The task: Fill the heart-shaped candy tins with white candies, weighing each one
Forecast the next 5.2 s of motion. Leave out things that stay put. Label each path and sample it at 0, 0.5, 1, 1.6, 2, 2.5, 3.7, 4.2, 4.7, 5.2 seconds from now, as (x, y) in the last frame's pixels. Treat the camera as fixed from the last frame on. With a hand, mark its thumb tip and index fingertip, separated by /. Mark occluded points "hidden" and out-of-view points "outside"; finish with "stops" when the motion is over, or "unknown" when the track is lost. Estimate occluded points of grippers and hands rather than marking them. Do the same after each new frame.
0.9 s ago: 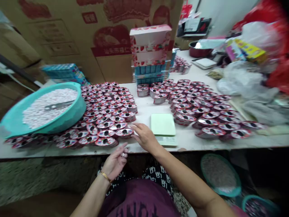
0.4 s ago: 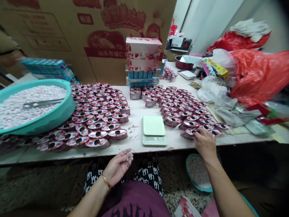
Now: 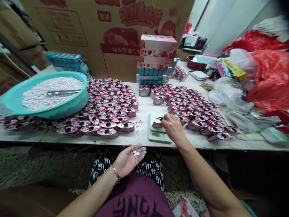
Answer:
pink oval candy tin: (158, 122) (162, 121) (162, 121) (162, 121) (155, 124) (143, 143) (160, 119) stops
handful of white candies: (136, 154) hidden hidden (143, 153) hidden hidden hidden hidden (143, 159) (145, 156)
left hand: (136, 146)/(142, 146) (135, 147)/(144, 149) (139, 145)/(146, 148) (146, 144)/(150, 148) (145, 140)/(145, 140) unknown
right hand: (164, 124)/(165, 125) (138, 163)/(135, 159) (144, 160)/(140, 157) (151, 149)/(147, 144) (156, 120)/(156, 117) (158, 140)/(148, 137) (164, 120)/(165, 121) (140, 159)/(136, 159) (147, 156)/(144, 159) (167, 117)/(163, 118)

